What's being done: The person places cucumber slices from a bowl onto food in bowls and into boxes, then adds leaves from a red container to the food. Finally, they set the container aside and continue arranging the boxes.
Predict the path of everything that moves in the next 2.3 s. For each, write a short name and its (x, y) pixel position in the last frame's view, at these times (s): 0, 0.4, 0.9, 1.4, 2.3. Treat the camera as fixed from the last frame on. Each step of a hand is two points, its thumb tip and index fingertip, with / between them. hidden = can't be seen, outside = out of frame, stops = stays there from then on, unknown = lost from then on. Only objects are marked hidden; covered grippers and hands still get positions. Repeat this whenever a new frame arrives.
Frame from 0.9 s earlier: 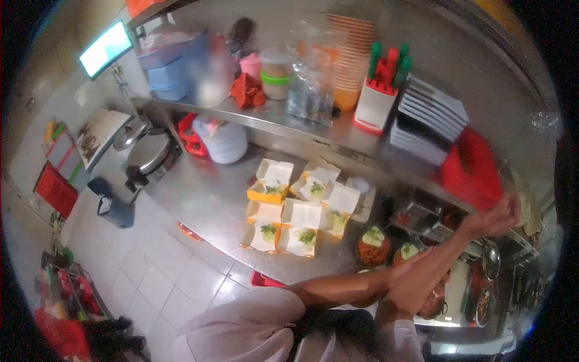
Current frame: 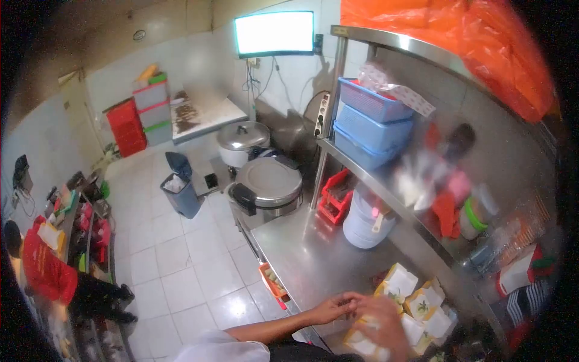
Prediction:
clear plastic bag of supplies: (490, 251) (495, 247) (500, 243) (429, 262) (355, 273)
left hand: (354, 306)/(363, 296) (321, 291)/(320, 284) (319, 272)/(306, 267) (317, 279)/(317, 280) (348, 288)/(344, 270)
right hand: (366, 319)/(373, 303) (519, 230)/(527, 217) (527, 218)/(536, 207) (474, 235)/(480, 228) (378, 295)/(383, 287)

